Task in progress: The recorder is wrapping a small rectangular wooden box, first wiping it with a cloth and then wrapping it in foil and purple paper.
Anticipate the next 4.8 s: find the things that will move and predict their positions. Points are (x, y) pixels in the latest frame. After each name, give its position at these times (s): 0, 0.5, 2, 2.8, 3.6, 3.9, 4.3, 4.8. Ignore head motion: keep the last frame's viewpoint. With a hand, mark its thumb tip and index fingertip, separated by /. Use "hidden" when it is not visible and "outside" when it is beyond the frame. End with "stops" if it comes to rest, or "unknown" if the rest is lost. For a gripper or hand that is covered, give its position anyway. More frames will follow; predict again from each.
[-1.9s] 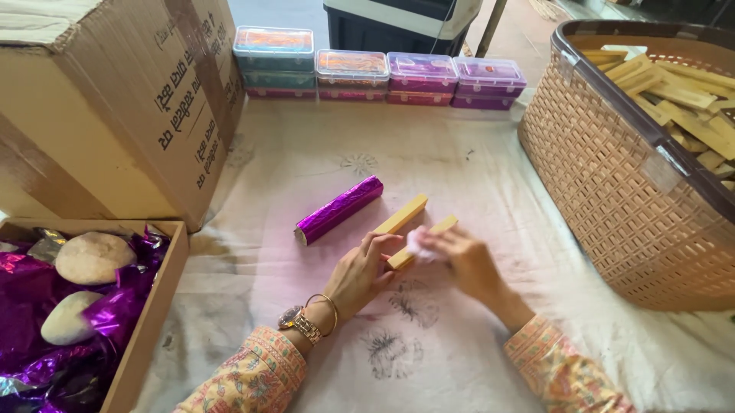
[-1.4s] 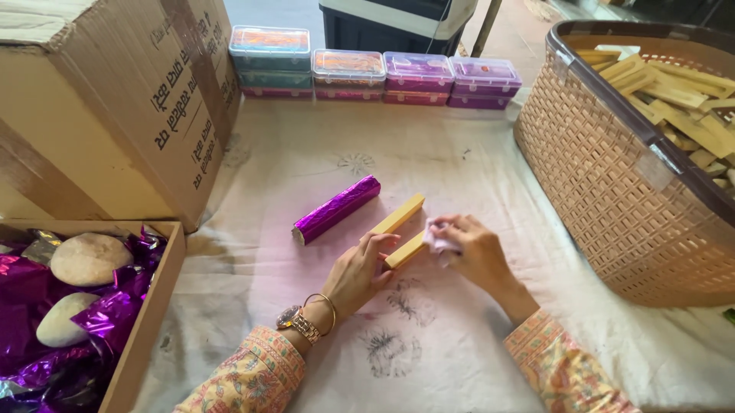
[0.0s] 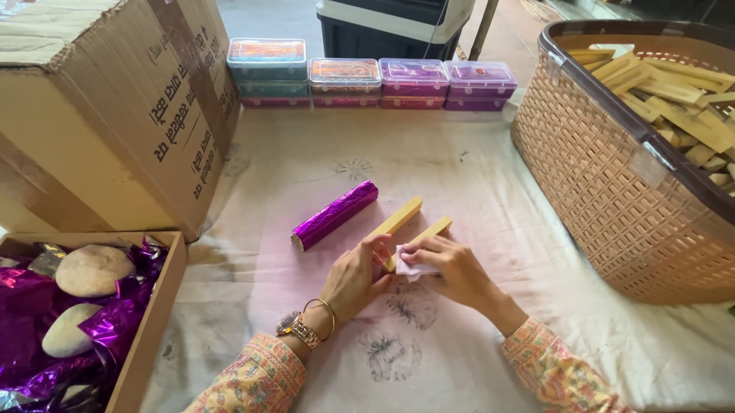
grooved wooden box base: (419, 242) (419, 241) (413, 257) (413, 243) stops
small pale pink cloth: (412, 264) (408, 266) (416, 243) (401, 257) (407, 250) (423, 238) (436, 231) (417, 241)
right hand: (420, 272)/(405, 257) (414, 278)/(402, 262) (422, 253)/(414, 236) (411, 270)/(400, 256) (419, 258)/(412, 254) (424, 250)/(419, 239) (439, 240)/(433, 227) (421, 246)/(413, 238)

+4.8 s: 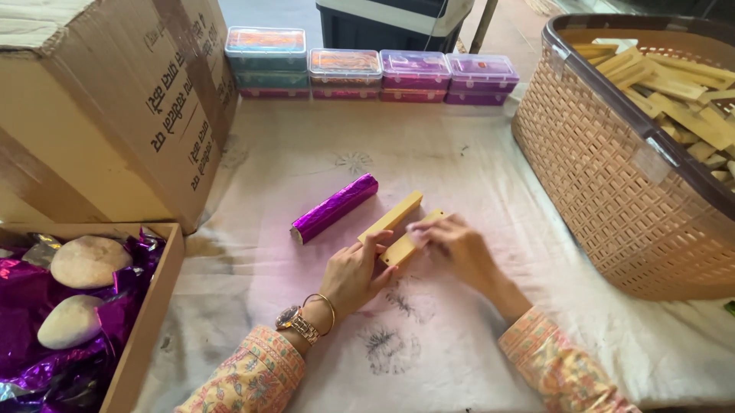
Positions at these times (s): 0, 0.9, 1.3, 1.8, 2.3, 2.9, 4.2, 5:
small pale pink cloth: (419, 236) (411, 246) (445, 221) (421, 238) (409, 243) (409, 258) (423, 248) (428, 240)
left hand: (395, 267)/(385, 233) (379, 263)/(390, 237) (386, 261)/(387, 236) (386, 264)/(381, 228) (385, 259)/(380, 236) (400, 277)/(391, 243) stops
right hand: (423, 241)/(415, 233) (414, 254)/(404, 242) (448, 227)/(443, 218) (426, 245)/(414, 234) (420, 250)/(406, 236) (415, 263)/(408, 255) (424, 251)/(422, 246) (434, 246)/(428, 242)

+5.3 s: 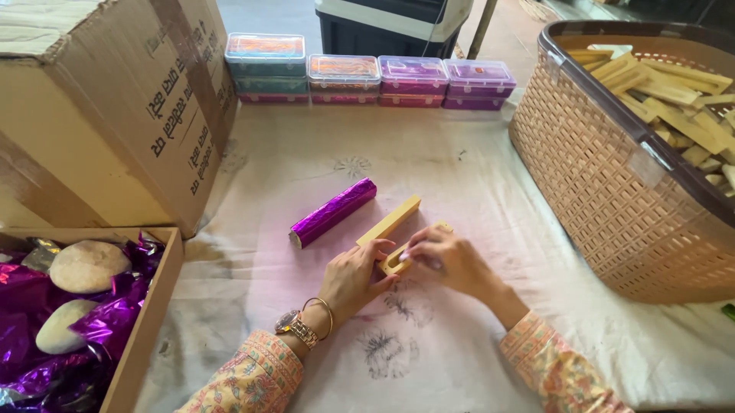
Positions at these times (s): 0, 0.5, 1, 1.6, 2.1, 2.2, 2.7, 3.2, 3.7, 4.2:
wooden box lid: (389, 221) (389, 221) (391, 224) (408, 239) (411, 238) (410, 239) (412, 239) (407, 238) (409, 238) (423, 245)
small pale pink cloth: (408, 256) (491, 208) (495, 223) stops
left hand: (397, 279)/(389, 246) (397, 276)/(388, 249) (365, 250)/(371, 231) (369, 245)/(372, 229) (375, 256)/(370, 221) (376, 256)/(369, 221) (377, 257)/(368, 223) (370, 251)/(359, 221) (370, 253)/(361, 221) (393, 256)/(376, 219)
right hand: (414, 260)/(410, 255) (490, 216)/(486, 209) (434, 257)/(429, 234) (438, 240)/(437, 222) (440, 247)/(437, 224) (440, 252)/(437, 226) (444, 254)/(437, 222) (440, 252)/(432, 224) (441, 253)/(434, 224) (456, 250)/(454, 217)

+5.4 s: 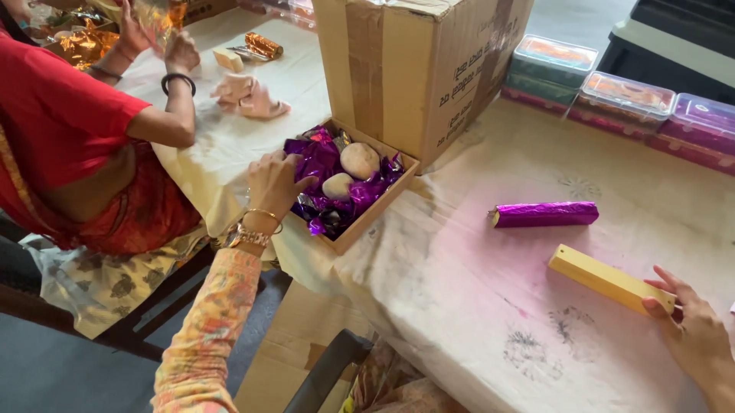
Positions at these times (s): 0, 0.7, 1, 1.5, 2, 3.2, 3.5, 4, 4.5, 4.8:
grooved wooden box base: (606, 287) (601, 288) (604, 286) (601, 285) (596, 280) hidden hidden (575, 267) stops
wooden box lid: (612, 276) (606, 277) (607, 277) (605, 276) (600, 271) (584, 259) stops
purple and silver foil sheet: hidden (326, 195) (330, 190) (336, 172) (350, 118) (625, 278) (632, 274) (640, 312) (639, 308) (649, 298)
left hand: (315, 182)/(299, 164) (324, 185)/(317, 182) (322, 176)/(316, 176) (319, 167)/(312, 163) (331, 134)/(327, 138) (646, 238)/(625, 227) (667, 242)/(636, 226) (681, 267)/(700, 233) (637, 225)/(645, 218) (654, 213)/(644, 201)
right hand: (645, 298)/(659, 268) (638, 298)/(651, 268) (639, 297)/(653, 268) (638, 295)/(650, 266) (627, 295)/(646, 261) (693, 277)/(687, 278) (656, 281)/(699, 261) outside/(730, 286) outside outside

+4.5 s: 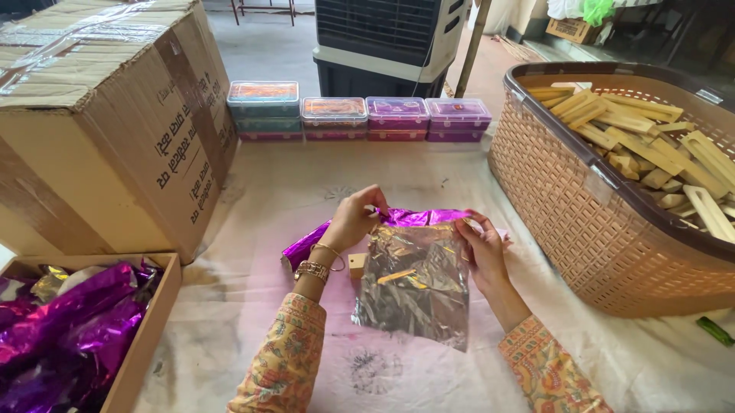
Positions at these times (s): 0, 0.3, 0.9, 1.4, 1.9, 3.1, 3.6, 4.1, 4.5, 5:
grooved wooden box base: (358, 275) (358, 275) (358, 275) (426, 268) (427, 271) (440, 202) (390, 281) stops
wooden box lid: (358, 262) (358, 262) (358, 262) (426, 258) (427, 262) (446, 194) (391, 270) stops
purple and silver foil sheet: (416, 275) (418, 263) (399, 233) (369, 243) (366, 245) (383, 248) (388, 246) (389, 247) (392, 251) (393, 254)
left hand: (381, 215)/(383, 208) (384, 203)/(375, 196) (381, 209)/(366, 183) (343, 216)/(334, 186) (336, 222)/(329, 189) (353, 227)/(355, 195) (364, 226)/(365, 195) (392, 231)/(393, 219) (370, 288)/(374, 261) (372, 285)/(372, 268)
right hand: (462, 224)/(466, 212) (470, 221)/(472, 216) (469, 223)/(467, 214) (413, 276)/(415, 239) (418, 287)/(413, 242) (454, 223)/(469, 201) (414, 283)/(408, 258) (414, 288)/(408, 258) (417, 290)/(411, 261) (413, 283)/(407, 262)

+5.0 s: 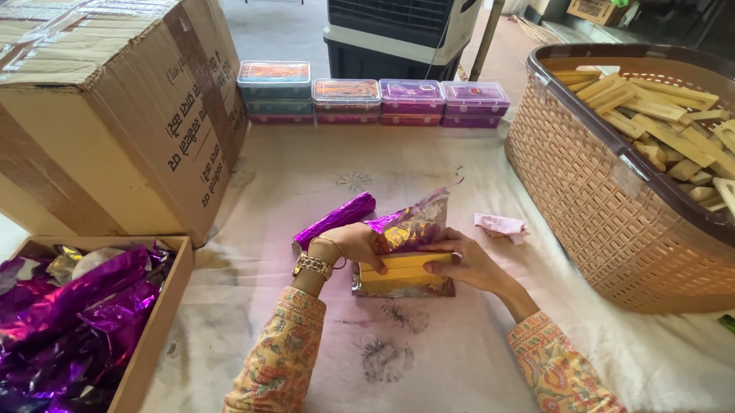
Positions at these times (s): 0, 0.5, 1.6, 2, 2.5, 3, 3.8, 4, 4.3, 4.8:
left hand: (384, 273)/(384, 256) (387, 279)/(384, 255) (397, 294)/(405, 256) (391, 276)/(398, 253) (394, 266)/(397, 252) (398, 264)/(395, 256) (397, 261)/(390, 247) (396, 260)/(390, 245) (396, 260)/(390, 254) (391, 276)/(391, 252)
right hand: (426, 272)/(421, 250) (428, 267)/(428, 251) (425, 282)/(422, 252) (422, 291)/(426, 242) (428, 270)/(425, 249) (433, 263)/(430, 248) (431, 255)/(430, 243) (418, 281)/(419, 253) stops

